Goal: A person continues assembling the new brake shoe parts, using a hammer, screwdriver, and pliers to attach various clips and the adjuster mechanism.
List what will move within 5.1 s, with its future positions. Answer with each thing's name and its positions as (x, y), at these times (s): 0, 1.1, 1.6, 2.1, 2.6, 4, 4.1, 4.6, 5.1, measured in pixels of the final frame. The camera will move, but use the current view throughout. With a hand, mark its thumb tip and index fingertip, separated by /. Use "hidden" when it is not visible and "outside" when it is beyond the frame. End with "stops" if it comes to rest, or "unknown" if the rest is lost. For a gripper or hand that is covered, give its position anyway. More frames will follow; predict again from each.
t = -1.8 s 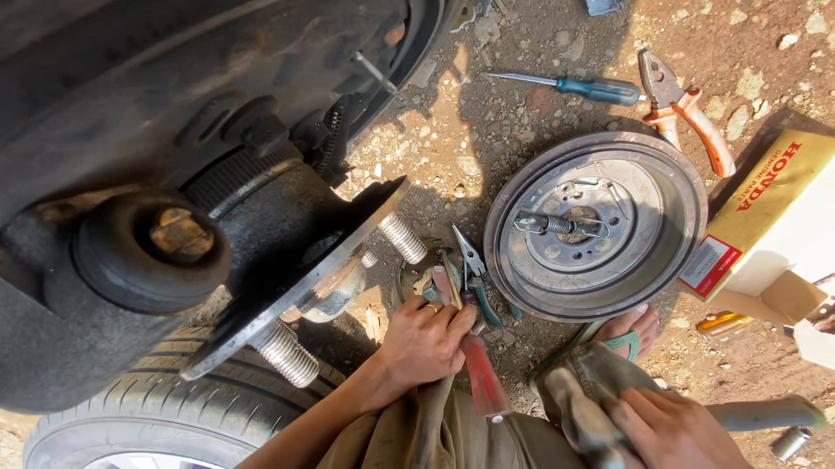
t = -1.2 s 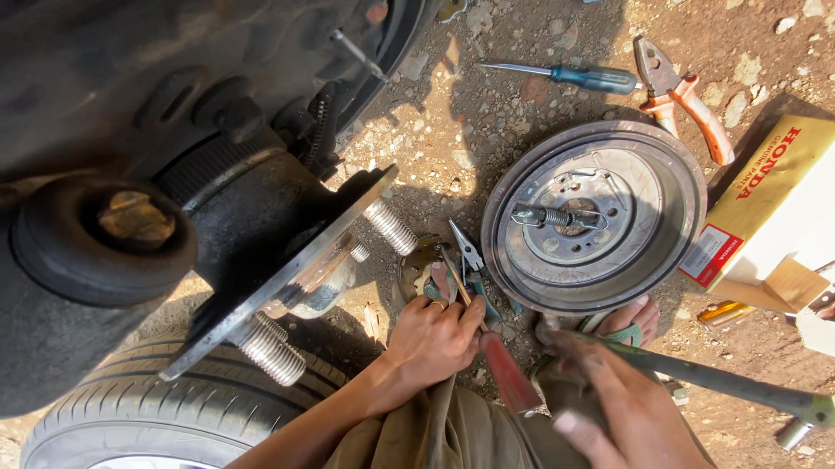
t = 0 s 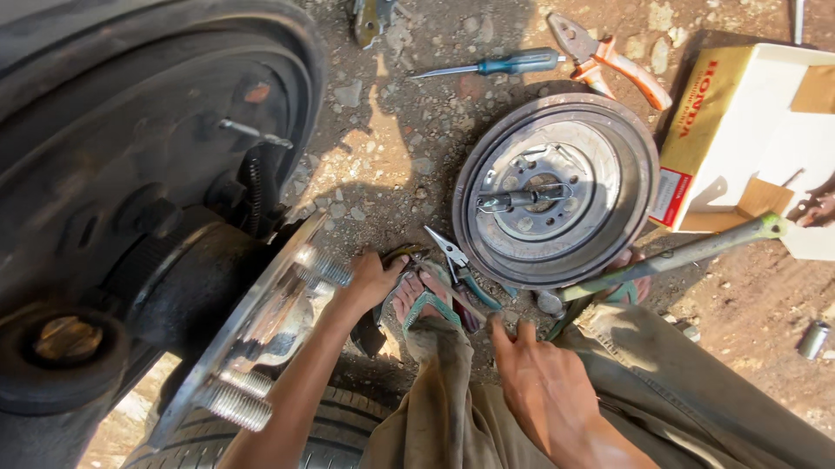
curved brake shoe with lever: (374, 306) (403, 318) stops
long screwdriver with red handle: (488, 322) (481, 334) (480, 337) (479, 332) (483, 319) (475, 334) (475, 334) (474, 330) (479, 328)
left hand: (405, 264)/(374, 267) (416, 268)/(402, 296) (416, 267)/(400, 294) (418, 264)/(404, 290) (417, 264)/(404, 289) (415, 268)/(398, 291) (415, 268)/(398, 291) (415, 268)/(400, 291) (420, 266)/(406, 289)
right hand: (525, 370)/(500, 325) (488, 374)/(483, 328) (487, 376)/(482, 353) (481, 350)/(475, 316) (509, 359)/(478, 310) (477, 348)/(469, 330) (479, 346)/(470, 328) (474, 343)/(462, 315) (474, 333)/(468, 315)

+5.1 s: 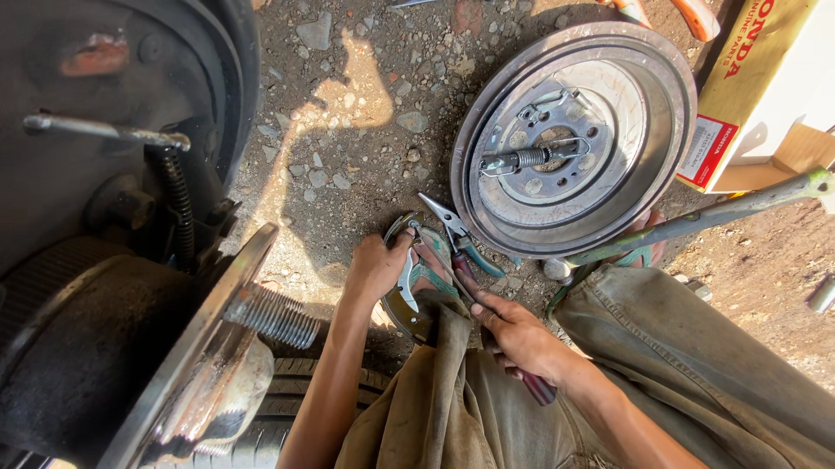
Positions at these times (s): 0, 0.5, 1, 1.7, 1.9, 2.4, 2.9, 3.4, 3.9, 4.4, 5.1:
curved brake shoe with lever: (398, 292) (398, 292) (391, 292) (360, 331) (359, 349) (356, 369) (349, 380) (341, 380) (347, 357) (334, 376) (326, 393)
long screwdriver with red handle: (479, 310) (498, 280) (500, 261) (484, 292) (476, 303) (448, 344) stops
needle-nose pliers with teal handles: (462, 238) (462, 238) (462, 238) (462, 238) (462, 238) (462, 238) (462, 238) (462, 238) (462, 238) (481, 260) (520, 365)
left hand: (412, 239)/(398, 264) (421, 244)/(397, 262) (415, 237)/(393, 257) (393, 276)/(382, 285) (410, 292)/(363, 349) (413, 310)/(365, 299) (409, 326)/(364, 312) (403, 315)/(371, 296) (396, 306)/(357, 276) (393, 316)/(383, 318) (375, 322)/(343, 314)
right hand: (474, 314)/(466, 290) (501, 303)/(485, 299) (530, 290)/(501, 262) (474, 312)/(475, 296) (431, 295)/(424, 281) (425, 302)/(426, 292) (420, 323)/(427, 309) (416, 327)/(405, 291) (482, 302)/(505, 272) (493, 305)/(502, 294) (544, 408)/(527, 385)

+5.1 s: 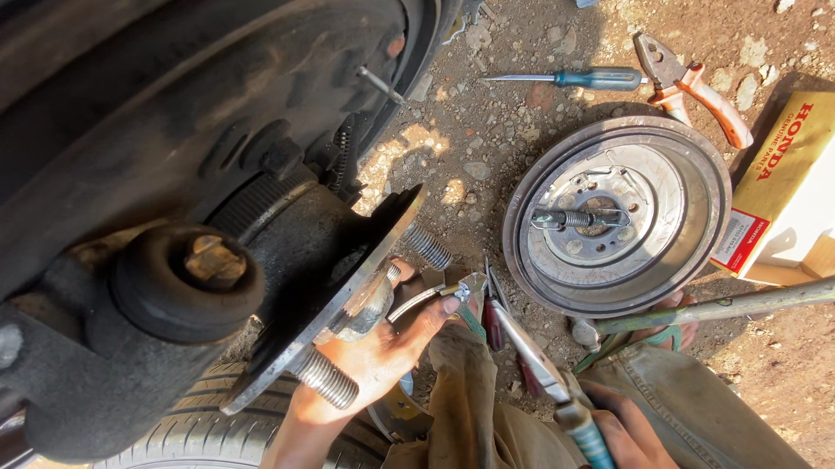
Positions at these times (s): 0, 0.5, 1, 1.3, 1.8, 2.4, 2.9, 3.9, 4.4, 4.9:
curved brake shoe with lever: (395, 358) (405, 343) (406, 340) (404, 333) (401, 336) (404, 337) (415, 352) (399, 311) stops
needle-nose pliers with teal handles: (558, 391) (540, 391) (538, 395) (534, 394) (537, 397) (536, 397) (542, 419) (491, 315) (489, 311) (507, 318)
left hand: (451, 302)/(420, 294) (453, 319)/(420, 298) (452, 324)/(428, 274) (452, 313)/(427, 258) (449, 322)/(412, 289) (451, 321)/(417, 283) (440, 343)/(454, 321) (452, 288)/(430, 271) (453, 286)/(432, 275) (450, 273)/(438, 276)
right hand: (575, 443)/(557, 422) (566, 463)/(548, 420) (547, 455)/(554, 435) (545, 460)/(548, 438) (547, 461)/(547, 445) (553, 468)/(546, 444) outside/(558, 434) (511, 369)/(509, 344) (505, 362)/(503, 344) (534, 368)/(527, 340)

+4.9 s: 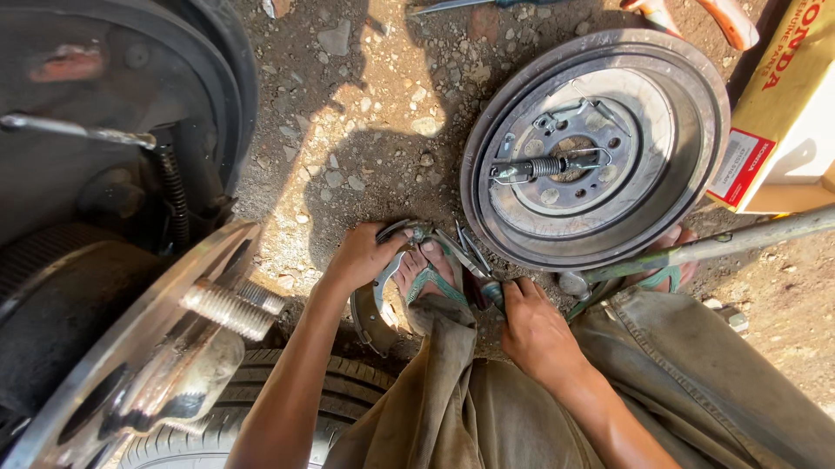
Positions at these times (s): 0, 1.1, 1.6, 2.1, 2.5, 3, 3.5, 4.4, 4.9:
curved brake shoe with lever: (369, 289) (376, 287) (376, 286) (377, 288) (376, 291) (373, 293) (366, 296) (380, 297) (386, 296)
long screwdriver with red handle: (484, 264) (484, 264) (484, 264) (484, 264) (495, 314) (455, 339) (394, 295) (323, 366) (326, 390)
needle-nose pliers with teal handles: (483, 280) (490, 287) (529, 285) stops
left hand: (411, 246)/(404, 247) (408, 242)/(416, 216) (413, 246)/(405, 252) (420, 242)/(407, 251) (429, 250)/(412, 251) (414, 250)/(405, 255) (407, 264)/(396, 247) (408, 244)/(395, 248) (416, 244)/(394, 238)
right hand: (515, 328)/(509, 298) (501, 344)/(506, 325) (460, 284)/(466, 276) (473, 318)/(491, 302) (522, 330)/(516, 303) (488, 312)/(500, 307) (436, 271)/(438, 256) (466, 308)/(469, 299) (478, 382)/(472, 323)

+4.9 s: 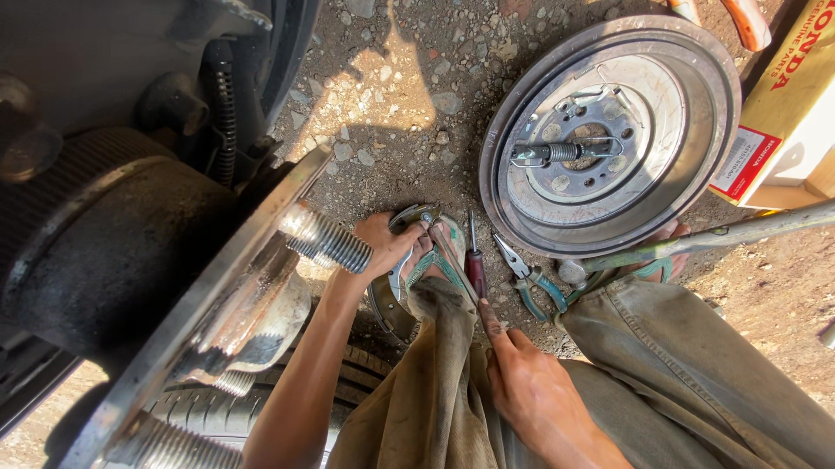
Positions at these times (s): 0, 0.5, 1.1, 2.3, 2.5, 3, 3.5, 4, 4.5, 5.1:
curved brake shoe with lever: (388, 280) (388, 279) (394, 277) (409, 269) stops
long screwdriver with red handle: hidden hidden hidden (684, 172) (684, 180) (751, 166) (686, 185) (640, 193) (659, 188) (739, 189)
left hand: (423, 228)/(396, 222) (425, 227)/(408, 233) (423, 232)/(413, 243) (434, 225)/(425, 228) (432, 227)/(419, 228) (435, 222)/(416, 226) (437, 225)/(427, 236) (439, 224)/(423, 225) (435, 223)/(411, 228) (426, 223)/(408, 248)
right hand: (489, 364)/(484, 306) (489, 360)/(483, 302) (502, 359)/(482, 293) (509, 343)/(485, 278) (504, 336)/(481, 278) (522, 323)/(513, 315) (495, 307)/(501, 335) (485, 301)/(491, 344) (486, 324)/(498, 326) (504, 330)/(527, 334)

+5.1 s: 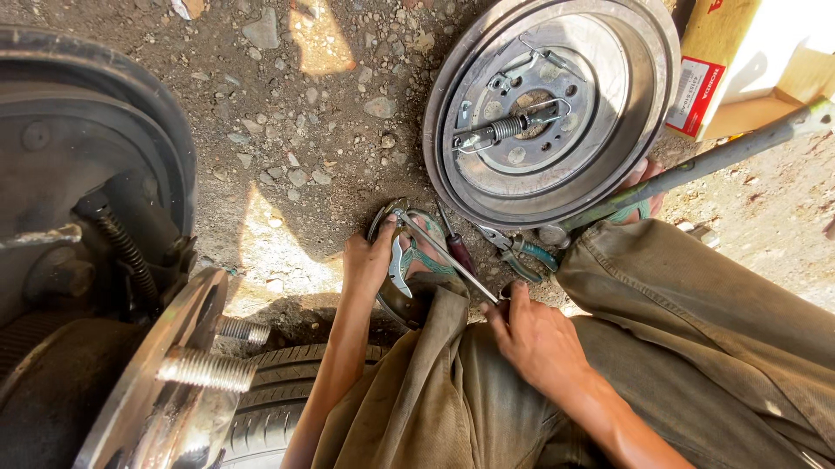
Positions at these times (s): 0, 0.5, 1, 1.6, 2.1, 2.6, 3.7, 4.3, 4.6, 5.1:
long screwdriver with red handle: (494, 301) (484, 294) (479, 290) (496, 292) (504, 288) (493, 301) (479, 296) (480, 301) (481, 289) (473, 285)
left hand: (394, 225)/(383, 253) (403, 226)/(398, 246) (401, 224)/(392, 238) (403, 229)/(395, 246) (401, 226)/(380, 253) (392, 226)/(394, 247) (398, 224)/(406, 252) (398, 224)/(398, 259) (397, 225)/(386, 250) (401, 226)/(385, 233)
right hand: (485, 313)/(510, 309) (477, 300)/(496, 324) (474, 297)/(493, 332) (492, 298)/(506, 317) (499, 304)/(515, 301) (491, 319)/(507, 315) (483, 311)/(496, 327) (474, 307)/(491, 323) (479, 298)/(495, 314) (469, 295)/(483, 327)

